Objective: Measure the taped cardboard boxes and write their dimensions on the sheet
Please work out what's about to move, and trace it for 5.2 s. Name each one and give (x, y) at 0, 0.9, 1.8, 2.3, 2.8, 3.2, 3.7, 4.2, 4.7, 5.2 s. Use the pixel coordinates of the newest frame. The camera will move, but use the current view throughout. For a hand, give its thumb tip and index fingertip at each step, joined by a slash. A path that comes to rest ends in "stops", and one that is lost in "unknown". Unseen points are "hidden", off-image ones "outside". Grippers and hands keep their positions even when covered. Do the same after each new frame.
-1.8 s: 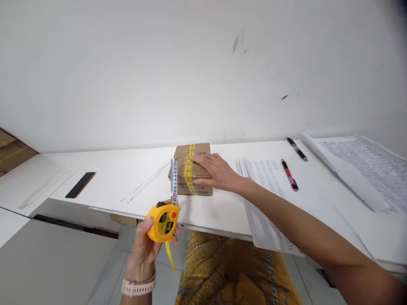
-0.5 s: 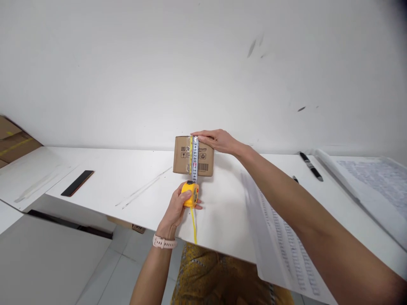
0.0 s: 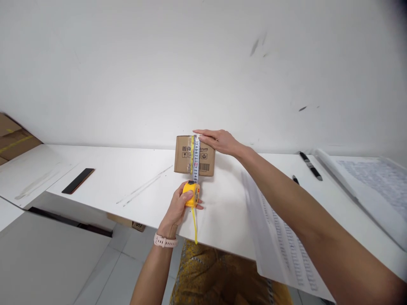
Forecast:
yellow tape measure: (191, 194) (225, 280) (273, 186) (268, 186) stops
small cardboard box with yellow tape: (195, 156) (191, 165) stops
red pen: (295, 180) (295, 180) (311, 178) (328, 169) (325, 173) stops
left hand: (193, 192)/(195, 185) (235, 303)/(230, 241) (274, 198)/(279, 174) (266, 200)/(269, 174) stops
right hand: (200, 137)/(193, 132) (266, 221)/(257, 232) (310, 169)/(297, 164) (301, 168)/(299, 174) (297, 172)/(306, 178) (297, 173)/(308, 180) (296, 174)/(307, 180) (297, 174)/(308, 180) stops

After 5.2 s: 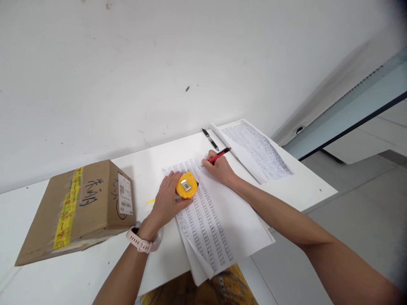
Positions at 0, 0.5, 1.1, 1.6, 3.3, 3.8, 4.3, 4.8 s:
yellow tape measure: (186, 186) (186, 186) (186, 186) (186, 203) outside outside outside outside
red pen: (218, 156) (217, 155) (216, 167) (196, 180) stops
right hand: (204, 162)/(210, 165) (204, 162)/(210, 164) (208, 159)/(203, 159) (212, 157)/(200, 153) (67, 183)/(95, 186) (67, 182)/(97, 185) (72, 176)/(98, 181) (91, 227)/(134, 215)

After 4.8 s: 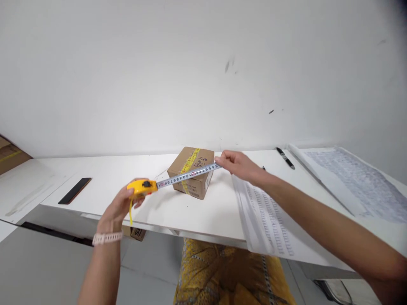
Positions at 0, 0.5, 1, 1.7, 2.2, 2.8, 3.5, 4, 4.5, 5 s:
yellow tape measure: (142, 188) (161, 160) (163, 162) (156, 167) (156, 170) (154, 229) (183, 169) stops
small cardboard box with yellow tape: (191, 172) (191, 172) (191, 172) (191, 172) (191, 172) (189, 173) (189, 157) stops
left hand: (138, 188)/(150, 181) (156, 152)/(163, 156) (156, 154)/(162, 155) (151, 160)/(157, 163) (151, 168)/(158, 162) (145, 242)/(163, 212) (182, 168)/(189, 166) (182, 168)/(191, 166) (175, 164)/(186, 163) (181, 167)/(189, 166)
right hand: (213, 156)/(226, 164) (197, 170)/(200, 173) (196, 171)/(198, 171) (196, 167)/(198, 170) (198, 169)/(203, 174) (194, 185)/(189, 165) (197, 149)/(191, 142) (198, 148)/(186, 136) (196, 149)/(185, 135) (187, 137)/(186, 143)

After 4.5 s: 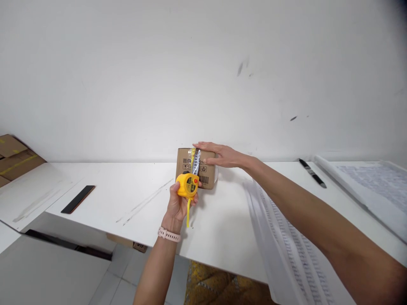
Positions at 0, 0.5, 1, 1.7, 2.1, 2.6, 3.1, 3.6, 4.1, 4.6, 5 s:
yellow tape measure: (187, 186) (189, 186) (184, 202) (188, 207) (200, 217) (210, 223) (202, 257) outside (268, 215) (268, 198) (273, 201)
small cardboard box with yellow tape: (196, 169) (196, 170) (197, 162) (197, 161) (200, 165) (202, 168) (203, 180) (201, 177) stops
red pen: (290, 204) (290, 204) (290, 204) (290, 204) (290, 204) (290, 204) (290, 204) (290, 204) (296, 197) (317, 164) (318, 189)
left hand: (180, 180)/(193, 177) (187, 184)/(196, 182) (184, 205)/(192, 194) (188, 207)/(196, 201) (202, 216)/(204, 207) (213, 223)/(211, 212) (199, 269)/(207, 234) outside/(235, 270) (290, 235)/(257, 183) (278, 210)/(267, 181) (274, 213)/(275, 188)
right hand: (204, 161)/(193, 145) (194, 148)/(193, 153) (199, 143)/(199, 147) (199, 142)/(199, 147) (197, 145)/(197, 150) (196, 148)/(197, 153) (202, 164)/(197, 166) (260, 224)/(248, 214) (294, 185)/(301, 189) (312, 178)/(308, 169) (299, 177)/(295, 180)

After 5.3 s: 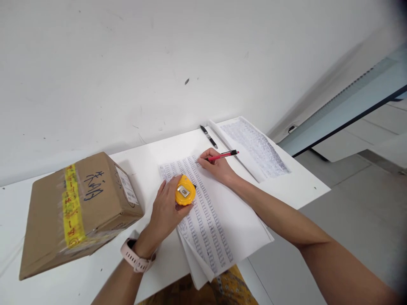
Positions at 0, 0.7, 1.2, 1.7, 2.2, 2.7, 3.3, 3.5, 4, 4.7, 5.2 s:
yellow tape measure: (185, 191) (185, 191) (185, 191) (185, 191) (186, 192) (185, 192) (185, 191) (185, 191) (184, 190) (176, 292) outside
red pen: (219, 156) (217, 155) (217, 154) (218, 154) (218, 154) (219, 153) (218, 154) (218, 153) (213, 168) (212, 185) (212, 185)
left hand: (188, 201)/(184, 177) (188, 201)/(183, 177) (188, 201)/(183, 177) (188, 201)/(183, 177) (188, 202)/(183, 178) (187, 202)/(183, 177) (188, 201)/(183, 177) (188, 201)/(183, 177) (192, 204)/(183, 177) outside/(164, 255) outside
right hand: (198, 159)/(203, 161) (201, 162)/(209, 165) (201, 162)/(209, 164) (201, 162)/(209, 164) (202, 162)/(210, 164) (203, 162)/(210, 164) (203, 161)/(210, 163) (203, 162)/(210, 163) (207, 163)/(200, 162) (184, 276)/(174, 261) unknown

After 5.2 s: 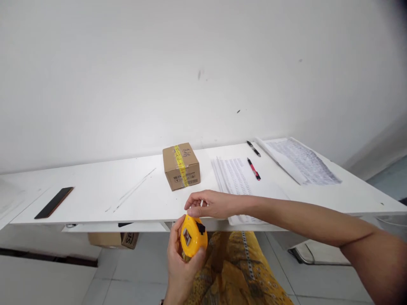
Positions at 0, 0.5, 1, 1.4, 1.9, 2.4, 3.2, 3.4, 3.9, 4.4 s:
yellow tape measure: (193, 236) (200, 235) (203, 220) (199, 214) (192, 218) (145, 180) (151, 168) (148, 169) (154, 186) (151, 216)
left hand: (201, 240)/(184, 216) (206, 243)/(198, 211) (204, 214)/(204, 206) (199, 207)/(203, 204) (192, 214)/(196, 207) (142, 175)/(150, 178) (147, 161)/(154, 167) (146, 163)/(151, 168) (154, 190)/(166, 174) (143, 212)/(155, 198)
right hand: (187, 214)/(186, 212) (170, 137)/(177, 142) (170, 146)/(177, 149) (172, 146)/(181, 148) (174, 144)/(182, 147) (188, 150)/(198, 155) (187, 158)/(195, 159) (188, 158)/(195, 160) (187, 154)/(197, 158) (182, 173)/(177, 161)

